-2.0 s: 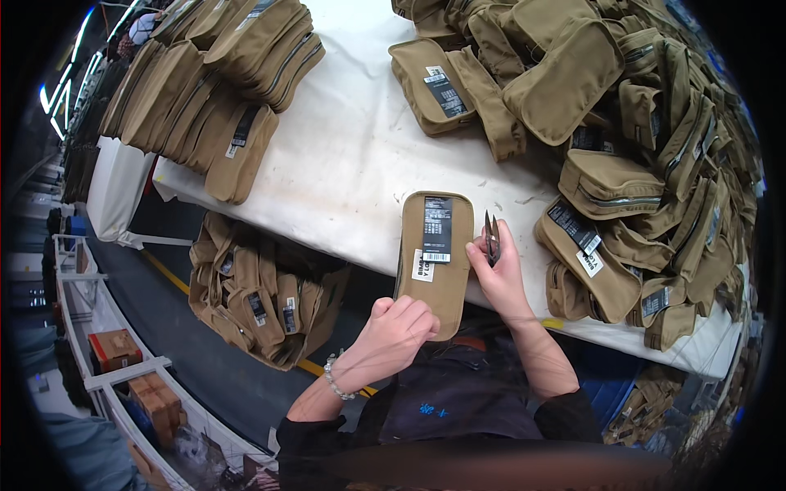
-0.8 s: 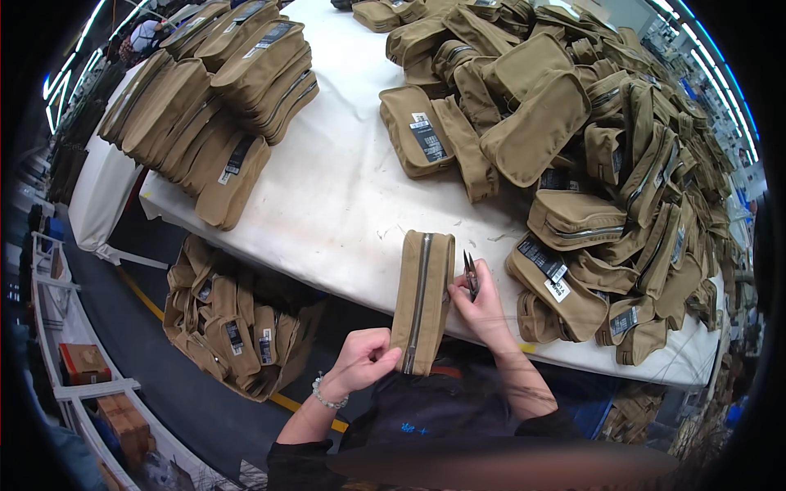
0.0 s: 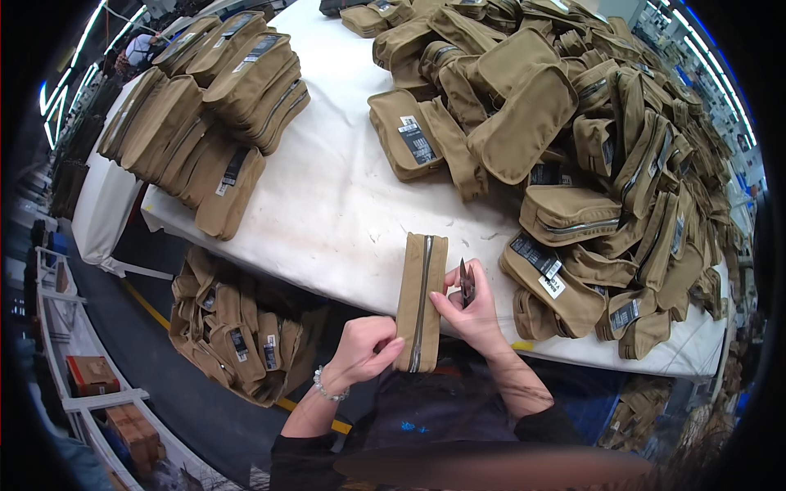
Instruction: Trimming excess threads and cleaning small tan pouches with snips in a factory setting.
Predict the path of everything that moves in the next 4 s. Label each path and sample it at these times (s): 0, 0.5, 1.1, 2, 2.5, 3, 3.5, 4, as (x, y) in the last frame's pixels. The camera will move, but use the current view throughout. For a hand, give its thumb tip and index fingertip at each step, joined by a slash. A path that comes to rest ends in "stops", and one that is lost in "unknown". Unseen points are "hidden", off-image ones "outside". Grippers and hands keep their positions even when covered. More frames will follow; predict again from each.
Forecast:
tan zippered pouch: (421, 302) (413, 335) (414, 286) (391, 283) (230, 180) (225, 173) (233, 172) (221, 181)
metal thread snips: (465, 282) (453, 348) (460, 249) (441, 278) (436, 307) (449, 338) (484, 341) (499, 352)
left hand: (403, 337)/(384, 342) (393, 315)/(382, 324) (353, 328)/(353, 310) (390, 326)/(372, 270) (231, 219)/(231, 183) (225, 192)/(217, 170) (240, 180)/(231, 156) (518, 237)/(534, 205)
right hand: (431, 301)/(456, 287) (421, 353)/(442, 342) (429, 261)/(445, 258) (412, 275)/(424, 268) (413, 316)/(420, 303) (427, 344)/(434, 332) (458, 343)/(470, 340) (476, 352)/(486, 350)

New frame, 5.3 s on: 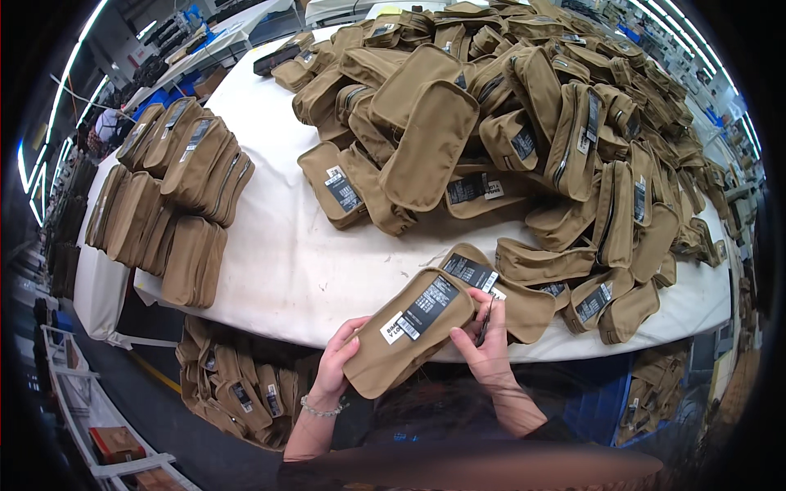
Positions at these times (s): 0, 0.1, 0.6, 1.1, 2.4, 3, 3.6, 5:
tan zippered pouch: (409, 331) (406, 329) (365, 310) (367, 310) (366, 311) (361, 307) (357, 308) (375, 330)
metal thread snips: (485, 322) (479, 322) (422, 332) (408, 340) (417, 351) (424, 333) (428, 332) (431, 322)
left hand: (360, 339)/(372, 317) (356, 338)/(366, 315) (338, 344)/(329, 321) (351, 348)/(339, 319) (344, 342)/(338, 316) (391, 354)/(371, 344) (400, 378)/(361, 379) (353, 334)/(361, 325)
right hand: (450, 330)/(472, 310) (445, 329)/(468, 310) (397, 342)/(413, 325) (407, 349)/(408, 323) (410, 357)/(408, 340) (415, 340)/(415, 322) (417, 338)/(418, 320) (427, 324)/(419, 305)

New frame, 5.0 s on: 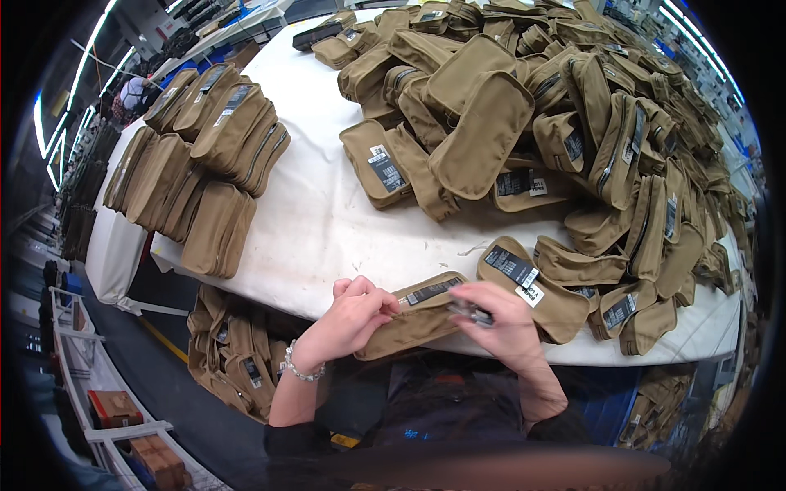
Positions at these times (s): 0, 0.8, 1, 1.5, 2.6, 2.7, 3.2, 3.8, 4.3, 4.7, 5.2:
tan zippered pouch: (413, 315) (426, 345) (433, 339) (433, 346) (433, 345) (434, 343) (438, 341) (433, 345) stops
metal thread snips: (469, 312) (473, 368) (475, 359) (480, 376) (459, 344) (461, 344) (473, 335) (445, 323) (445, 321) (447, 328) (479, 352)
left hand: (385, 317)/(396, 309) (425, 323)/(425, 317) (432, 323)/(433, 318) (431, 347)/(434, 342) (434, 353)/(434, 349) (430, 356)/(429, 354) (382, 393)/(373, 364) (438, 350)/(427, 298) (436, 352)/(428, 299) (437, 352)/(428, 300) (429, 344)/(426, 326)
right hand: (464, 313)/(459, 294) (456, 366)/(460, 358) (462, 366)/(466, 359) (465, 376)/(472, 369) (466, 353)/(466, 337) (466, 352)/(468, 337) (465, 341)/(470, 320) (449, 335)/(447, 312) (448, 330)/(447, 313) (453, 336)/(454, 323) (466, 366)/(475, 349)

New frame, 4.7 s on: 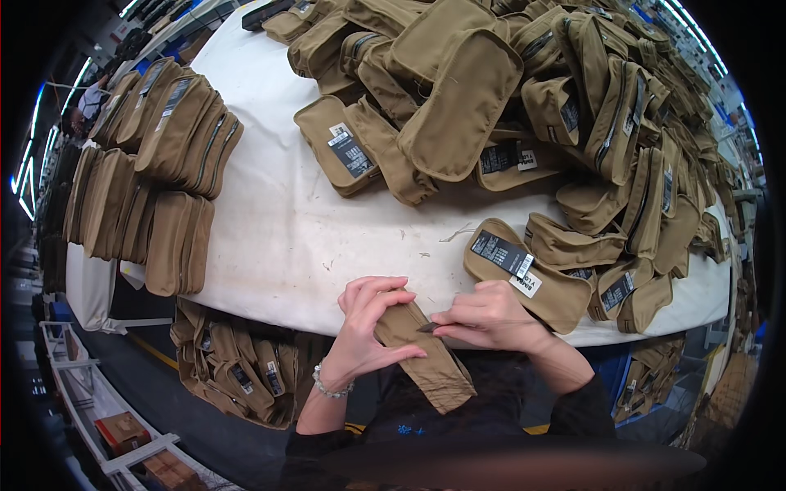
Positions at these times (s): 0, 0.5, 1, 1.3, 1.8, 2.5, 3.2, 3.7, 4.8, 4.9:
tan zippered pouch: (420, 350) (421, 348) (420, 347) (419, 347) (417, 347) (418, 346) (399, 306) (388, 297) stops
metal thread snips: (435, 328) (472, 350) (479, 349) (468, 354) (467, 355) (474, 360) (440, 321) (456, 279) (428, 338) (428, 337)
left hand: (427, 353)/(410, 299) (417, 343)/(412, 327) (437, 370)/(429, 356) (434, 360)/(434, 354) (428, 361)/(429, 357) (354, 428)/(367, 379) (399, 355)/(400, 334) (396, 326)/(396, 316) (400, 319)/(399, 314) (399, 318)/(399, 314)
right hand: (442, 335)/(442, 321) (459, 366)/(468, 347) (452, 366)/(458, 366) (451, 370)/(457, 351) (463, 366)/(469, 348) (454, 380)/(469, 355) (448, 317)/(434, 306) (443, 298)/(454, 265) (420, 341)/(443, 337) (420, 342)/(441, 337)

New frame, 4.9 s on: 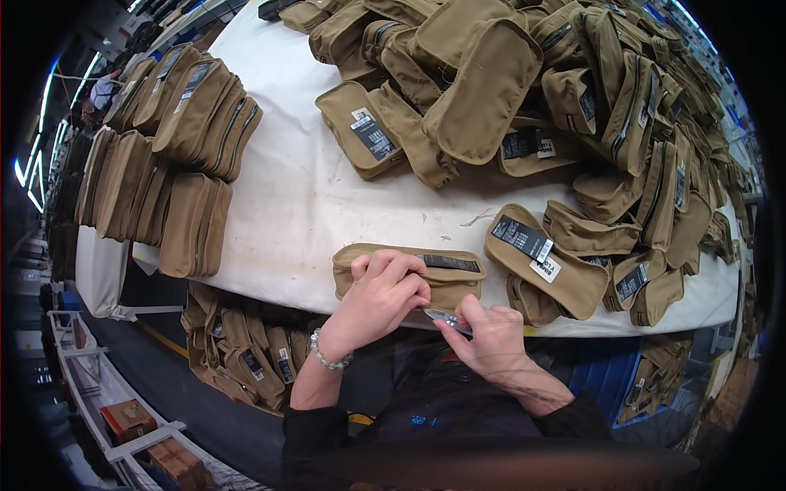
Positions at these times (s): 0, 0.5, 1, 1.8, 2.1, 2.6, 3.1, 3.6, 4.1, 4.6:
tan zippered pouch: (409, 277) (415, 273) (425, 278) (427, 282) (427, 278) (427, 280) (434, 283) (422, 285) (427, 288) (427, 291)
metal thread snips: (448, 320) (467, 312) (476, 288) (494, 281) (487, 275) (478, 272) (484, 283) (473, 286) (465, 328) (472, 319)
left hand: (420, 301)/(420, 296) (378, 367)/(375, 322) (392, 317)/(393, 300) (428, 316)/(422, 318) (428, 309)/(421, 311) (427, 314)/(420, 315) (413, 315)/(412, 309) (429, 328)/(430, 328) (428, 323)/(426, 325) (424, 328)/(426, 332)
right hand: (440, 325)/(462, 321) (476, 310)/(454, 291) (477, 289)/(461, 276) (483, 275)/(471, 260) (474, 271)/(468, 252) (457, 273)/(464, 256) (463, 285)/(471, 274) (454, 291)/(460, 277) (460, 335)/(461, 312) (462, 325)/(466, 307)

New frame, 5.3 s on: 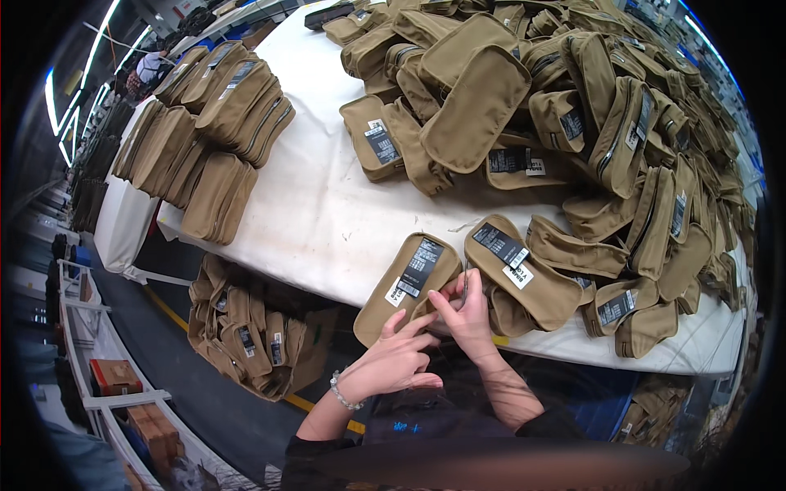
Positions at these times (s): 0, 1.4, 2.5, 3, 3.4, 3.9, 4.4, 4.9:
tan zippered pouch: (407, 290) (402, 334) (387, 331) (393, 335) (412, 339) (401, 338) (397, 337) (393, 338)
metal thread snips: (464, 290) (479, 358) (426, 361) (429, 363) (446, 380) (444, 371) (439, 369) (454, 365)
left hand: (438, 380)/(419, 368) (408, 352)/(388, 303) (393, 363)/(375, 316) (400, 365)/(382, 318) (403, 367)/(389, 320) (402, 370)/(388, 323) (402, 371)/(389, 326) (398, 366)/(381, 320)
right hand: (431, 293)/(455, 288) (463, 365)/(467, 332) (433, 368)/(426, 345) (430, 371)/(429, 350) (432, 390)/(436, 369) (434, 382)/(442, 361) (430, 376)/(437, 358) (441, 369)/(448, 354)

